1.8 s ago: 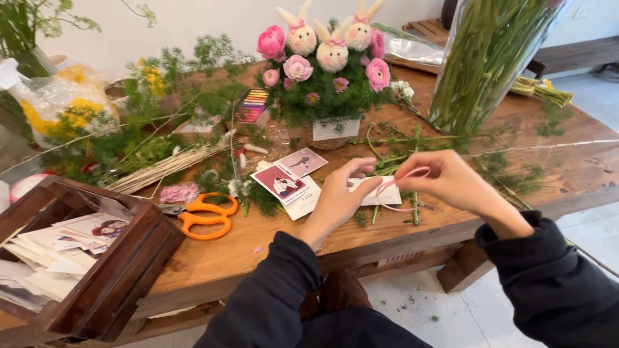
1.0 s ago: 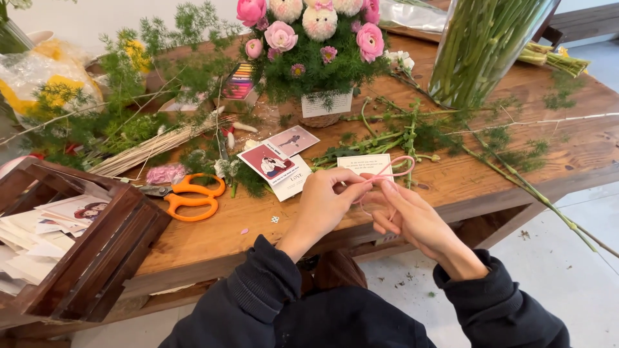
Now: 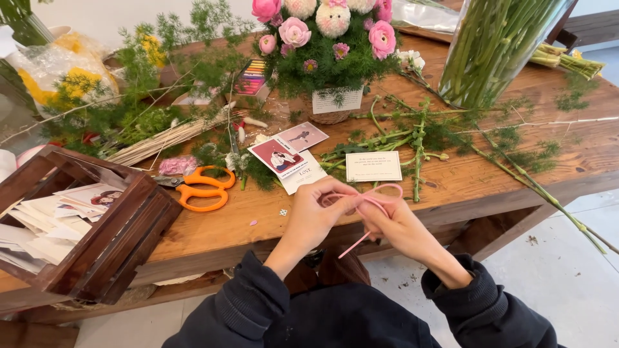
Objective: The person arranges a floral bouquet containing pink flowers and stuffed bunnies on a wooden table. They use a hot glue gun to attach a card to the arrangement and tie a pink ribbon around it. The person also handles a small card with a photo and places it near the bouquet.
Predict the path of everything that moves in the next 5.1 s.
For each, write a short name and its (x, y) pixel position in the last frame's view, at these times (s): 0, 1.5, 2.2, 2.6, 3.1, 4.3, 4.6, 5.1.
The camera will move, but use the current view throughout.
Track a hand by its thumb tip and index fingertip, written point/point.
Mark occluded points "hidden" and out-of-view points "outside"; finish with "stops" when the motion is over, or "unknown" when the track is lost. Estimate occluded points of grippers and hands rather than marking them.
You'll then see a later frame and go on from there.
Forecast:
pink ribbon: (364, 198) (451, 172) (374, 165) outside outside outside stops
yellow hot glue gun: hidden hidden hidden hidden (359, 33) outside outside outside
left hand: (362, 200)/(360, 192) (432, 178)/(434, 177) (365, 168)/(371, 161) outside outside outside outside outside
right hand: (359, 204)/(358, 222) (372, 334)/(383, 337) (376, 169)/(357, 171) (410, 44)/(409, 49) (363, 64)/(361, 47) outside outside outside

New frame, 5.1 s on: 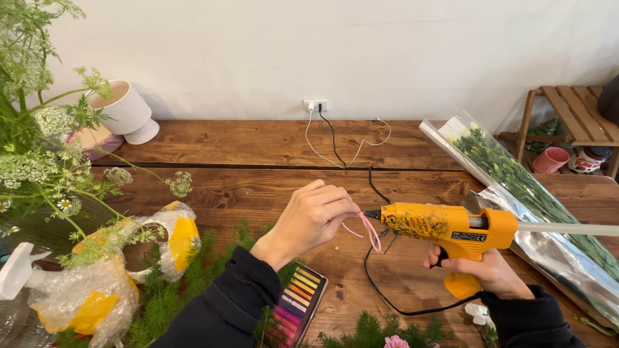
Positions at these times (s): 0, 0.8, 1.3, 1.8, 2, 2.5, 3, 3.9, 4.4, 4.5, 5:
pink ribbon: (365, 221) (367, 219) (318, 220) outside outside outside outside outside outside outside outside
yellow hot glue gun: (450, 230) (449, 228) (438, 227) (443, 263) (443, 263) hidden hidden hidden hidden hidden hidden
left hand: (353, 207)/(357, 212) (352, 206)/(355, 212) (297, 218)/(300, 215) outside outside outside outside outside outside outside outside
right hand: (444, 261)/(436, 258) (441, 258)/(435, 253) (435, 249)/(453, 231) (499, 289)/(514, 264) outside/(557, 334) outside outside outside outside outside outside

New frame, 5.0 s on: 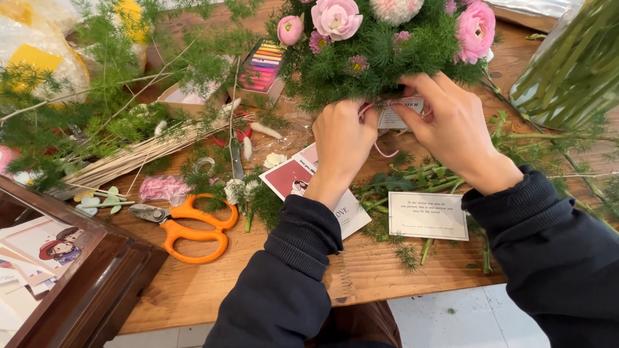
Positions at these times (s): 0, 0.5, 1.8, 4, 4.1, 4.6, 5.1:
pink ribbon: (379, 106) (381, 103) (364, 123) (357, 141) stops
left hand: (367, 111)/(365, 122) (371, 110)/(366, 114) (354, 41)/(353, 51) outside outside (303, 211)/(294, 187) (291, 118)/(307, 148)
right hand: (398, 108)/(401, 82) (396, 102)/(405, 82) (391, 102)/(403, 89) outside (453, 326)/outside outside (428, 211)/(399, 221)

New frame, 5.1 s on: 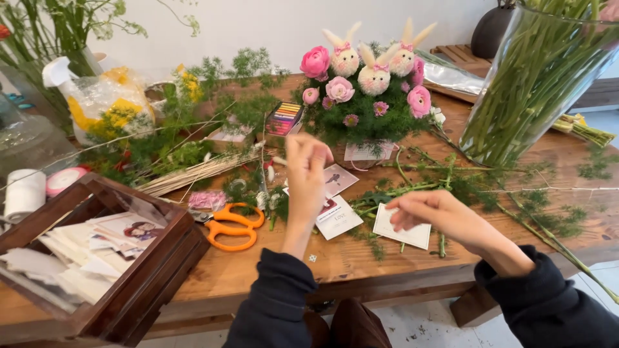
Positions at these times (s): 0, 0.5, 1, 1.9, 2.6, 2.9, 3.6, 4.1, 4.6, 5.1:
white card with printed quote: (400, 228) (400, 228) (400, 228) (396, 218) (380, 230) (394, 211) (298, 229) (138, 224) hidden hidden
red couple picture card: (327, 205) (327, 205) (327, 205) (327, 205) (327, 205) (320, 196) (281, 199) (116, 171) (101, 223) (101, 223)
white LOVE card: (339, 219) (339, 219) (339, 219) (339, 219) (339, 219) (339, 214) (301, 261) (119, 257) hidden hidden
left hand: (323, 142)/(329, 161) (320, 230)/(328, 234) (339, 246)/(347, 223) (335, 187)/(321, 168) (334, 174)/(318, 162) (311, 182)/(304, 174) (279, 239)/(272, 230) (100, 228)/(60, 219) (311, 175)/(309, 163) (327, 181)/(315, 175)
right hand: (400, 202)/(384, 213) (377, 260)/(380, 265) (417, 251)/(412, 227) (403, 240)/(401, 195) (388, 250)/(381, 208) (402, 235)/(399, 200) (311, 250)/(307, 231) (281, 247)/(279, 216) (363, 187)/(358, 185) (361, 179)/(359, 192)

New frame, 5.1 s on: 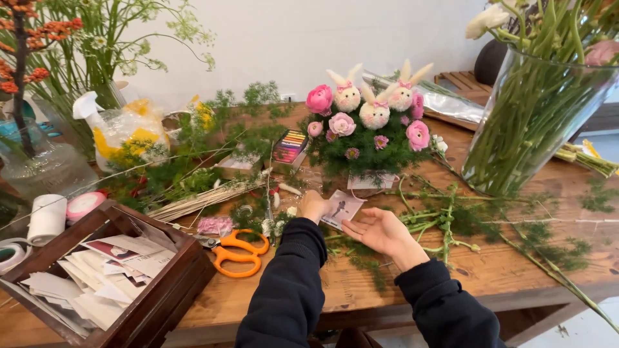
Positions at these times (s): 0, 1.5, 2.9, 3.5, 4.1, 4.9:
pink couple picture card: (341, 210) (369, 256) stops
left hand: (331, 211)/(320, 204) (355, 181)/(352, 171) (359, 178)/(348, 164) (352, 192)/(346, 188) (374, 189)/(375, 183) (359, 184)/(357, 185)
right hand: (364, 211)/(362, 222) (392, 185)/(398, 188) (389, 173)/(407, 187) (389, 173)/(404, 185) (393, 181)/(398, 181) (385, 181)/(401, 191)

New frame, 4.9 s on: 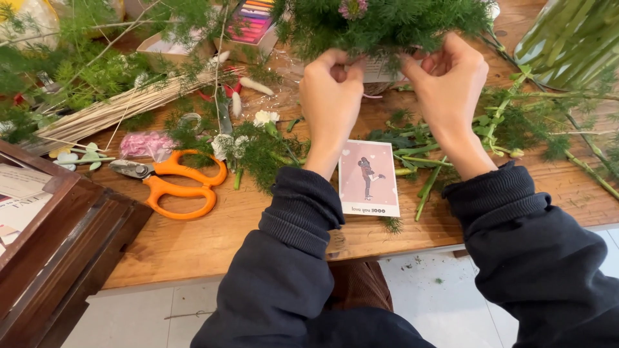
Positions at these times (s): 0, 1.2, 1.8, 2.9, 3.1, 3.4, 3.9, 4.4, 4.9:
left hand: (361, 64)/(359, 67) (341, 65)/(328, 65) (321, 50)/(316, 44) (313, 50)/(309, 48) (314, 52)/(310, 49) (315, 53)/(311, 49) (306, 77)/(300, 58) (361, 84)/(371, 72) (398, 73)/(406, 50)
right hand: (405, 60)/(431, 76) (411, 53)/(440, 60) (417, 53)/(451, 39) (404, 39)/outside (397, 43)/outside (385, 46)/outside (513, 72)/(498, 64) (528, 150)/(512, 160) (518, 148)/(501, 149)

